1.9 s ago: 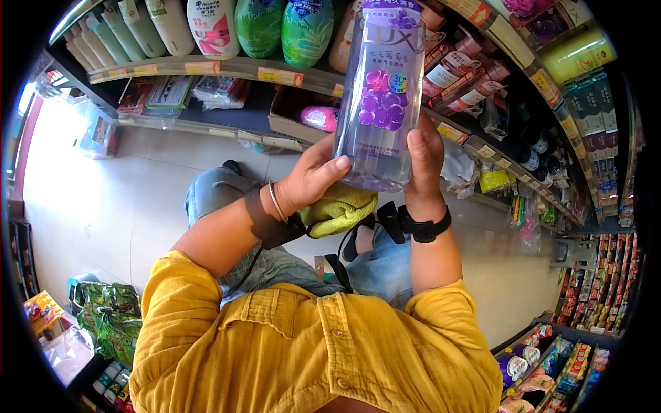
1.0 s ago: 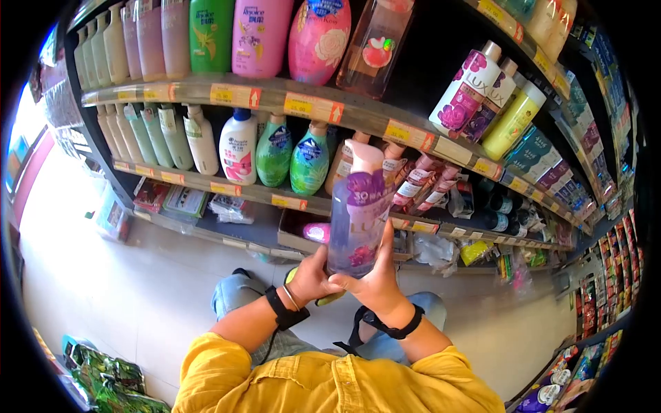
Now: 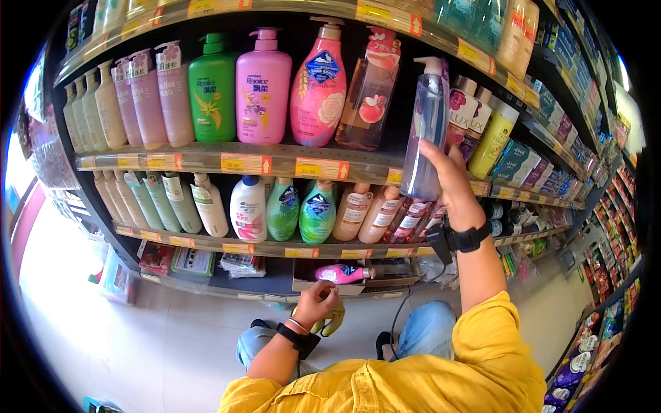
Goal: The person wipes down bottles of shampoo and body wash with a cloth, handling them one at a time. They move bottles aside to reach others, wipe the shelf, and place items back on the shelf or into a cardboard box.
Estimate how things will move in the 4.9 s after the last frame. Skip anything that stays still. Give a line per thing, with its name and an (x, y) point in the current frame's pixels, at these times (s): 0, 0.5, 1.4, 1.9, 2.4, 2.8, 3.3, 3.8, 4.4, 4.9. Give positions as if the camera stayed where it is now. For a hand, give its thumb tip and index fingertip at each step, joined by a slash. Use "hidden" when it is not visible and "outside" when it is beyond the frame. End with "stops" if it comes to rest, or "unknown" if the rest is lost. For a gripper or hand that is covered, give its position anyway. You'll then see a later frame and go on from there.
clear purple LUX pump bottle: (427, 132) (404, 105) (411, 106) (404, 106) stops
yellow-green cleaning cloth: (328, 318) (322, 318) (327, 319) (316, 318) (312, 318) (304, 312) (304, 313) (299, 313) (297, 321) (326, 345)
pink pump bottle with blue label: (342, 274) (342, 274) (342, 274) (342, 274) (342, 274) (333, 270) (324, 268) (330, 266) (352, 294) (347, 306)
left hand: (338, 287)/(335, 282) (340, 291)/(337, 287) (346, 294)/(343, 290) (340, 297)/(337, 292) (343, 301)/(339, 296) (345, 299)/(340, 294) (343, 299)/(340, 294) (340, 298)/(337, 293) (340, 302)/(325, 279) (356, 334)/(355, 299)
right hand: (424, 138)/(427, 126) (398, 101)/(410, 91) (389, 120)/(437, 102) (396, 193)/(404, 179) (366, 264)/(380, 258) (361, 259)/(364, 266) (350, 258)/(356, 256) (372, 259)/(374, 262) (405, 282)/(407, 274) (367, 288)/(363, 264)

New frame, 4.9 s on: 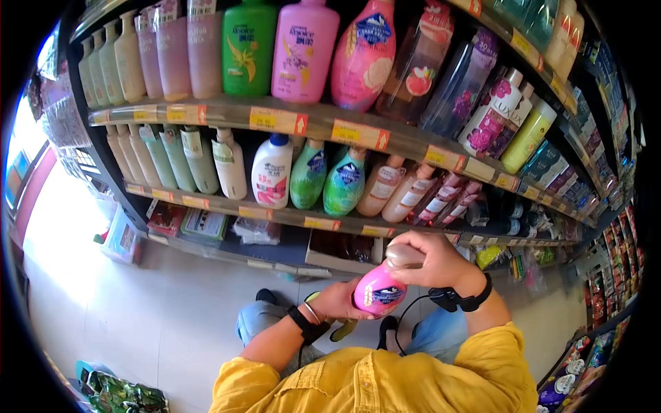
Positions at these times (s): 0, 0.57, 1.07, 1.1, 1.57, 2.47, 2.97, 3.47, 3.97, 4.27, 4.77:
yellow-green cleaning cloth: (339, 325) (335, 309) (334, 309) (335, 309) (333, 310) (330, 309) (331, 314) (335, 309) (331, 305) stops
pink pump bottle with blue label: (382, 287) (340, 265) (337, 257) (336, 255) (334, 256) (330, 255) (333, 274) (384, 199) (383, 37) (360, 40) (355, 44)
pink pump bottle with blue label: (364, 57) (364, 57) (364, 51) (364, 51) (361, 49) (355, 41) (333, 0) stops
left hand: (371, 317)/(374, 279) (356, 288)/(350, 260) (357, 284)/(349, 256) (357, 284)/(349, 255) (356, 284)/(347, 255) (356, 282)/(346, 254) (353, 293)/(350, 263) (338, 274)/(344, 252) (346, 270)/(347, 259) (346, 270)/(349, 261) (350, 272)/(353, 264)
right hand: (397, 269)/(395, 243) (367, 103)/(373, 94) (356, 99)/(376, 96) (355, 100)/(375, 97) (356, 96)/(370, 93) (364, 86)/(372, 89) (348, 285)/(349, 244) (381, 227)/(402, 161) (373, 69)/(405, 24) (357, 65)/(383, 27) (358, 69)/(381, 34)

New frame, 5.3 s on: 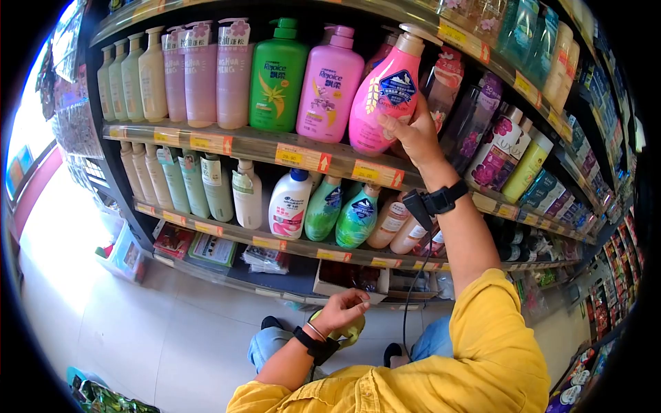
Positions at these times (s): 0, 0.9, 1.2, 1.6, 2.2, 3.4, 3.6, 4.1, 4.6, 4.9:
yellow-green cleaning cloth: (348, 330) (345, 330) (345, 331) (344, 330) (343, 330) (337, 331) (336, 331) (342, 326) (359, 330) (371, 329)
pink pump bottle with blue label: (386, 97) (384, 95) (383, 96) (384, 95) (384, 96) (386, 98) (386, 101) (377, 126) stops
right hand: (383, 115)/(395, 84) (382, 111)/(394, 68) (384, 113)/(393, 67) (389, 108)/(389, 67) (386, 101)/(391, 81) (378, 134)/(404, 88) (381, 140)/(402, 96) (374, 210)/(381, 181) (363, 336)/(361, 311) (380, 326)/(378, 311)

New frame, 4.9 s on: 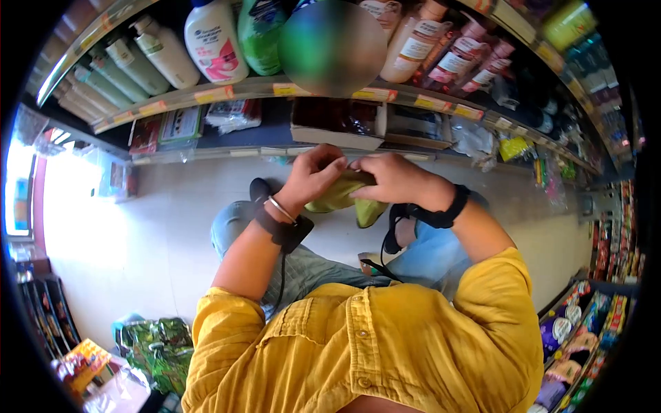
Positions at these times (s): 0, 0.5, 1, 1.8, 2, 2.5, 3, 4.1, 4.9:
yellow-green cleaning cloth: (346, 196) (379, 191) (377, 193) (398, 173) (387, 141) (361, 130) (400, 134) (321, 102) (441, 127)
left hand: (344, 159)/(344, 157) (385, 196)/(377, 181) (372, 195)/(372, 179) (374, 195)/(367, 177) (362, 149)/(363, 147) (346, 118)/(376, 109) (365, 133)/(388, 131) (339, 131)/(344, 134) (355, 127)/(360, 129)
right hand: (358, 191)/(356, 168) (386, 187)/(394, 169) (389, 198)/(392, 177) (417, 154)/(412, 138) (414, 126)/(412, 113) (358, 170)/(359, 127) (406, 123)/(415, 99) (321, 97)/(326, 97) (460, 108)/(457, 109)

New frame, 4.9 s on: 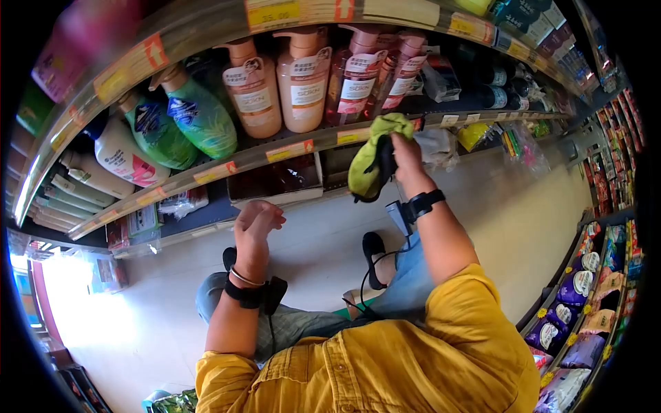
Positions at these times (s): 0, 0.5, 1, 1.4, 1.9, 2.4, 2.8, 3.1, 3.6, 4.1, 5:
yellow-green cleaning cloth: (377, 155) (348, 155) (271, 175) (360, 163) (382, 146) (319, 163) (301, 192) (295, 231) (281, 253) (254, 260) (247, 259)
open cardboard box: (275, 183) (275, 183) (275, 183) (275, 183) (275, 183) (275, 183) (275, 183) (275, 183) (275, 183) (259, 188) (265, 186)
left hand: (268, 206)/(274, 205) (279, 201)/(283, 204) (265, 201)/(269, 204) (269, 202)/(274, 205) (284, 202)/(289, 205) (274, 210)/(278, 211) (278, 219)/(273, 214) (281, 226)/(268, 212) (279, 255)/(270, 242) (263, 275)/(250, 268) (251, 277)/(247, 267)
right hand: (391, 127)/(391, 127) (376, 124)/(364, 125) (273, 155)/(274, 155) (368, 133)/(365, 135) (406, 120)/(396, 124) (338, 128)/(332, 134) (292, 168)/(290, 164) (286, 213)/(282, 209) (283, 221)/(273, 230) (289, 176)/(283, 197) (299, 190)/(290, 197)

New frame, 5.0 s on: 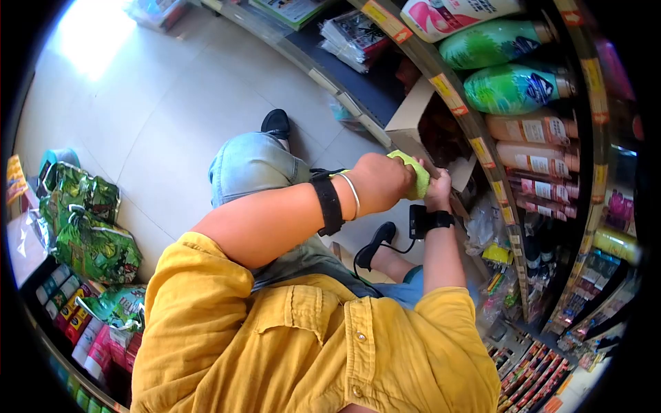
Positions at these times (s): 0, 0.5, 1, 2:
yellow-green cleaning cloth: (411, 173) (403, 214) (402, 222) (407, 215)
open cardboard box: (432, 134) (428, 152) (441, 180) (470, 217)
left hand: (393, 187)/(397, 175) (390, 217)/(392, 198) (391, 220)/(399, 201) (398, 222)/(402, 202)
right hand: (434, 162)/(420, 154) (420, 205)/(414, 198) (424, 233)/(419, 224) (455, 240)/(448, 233)

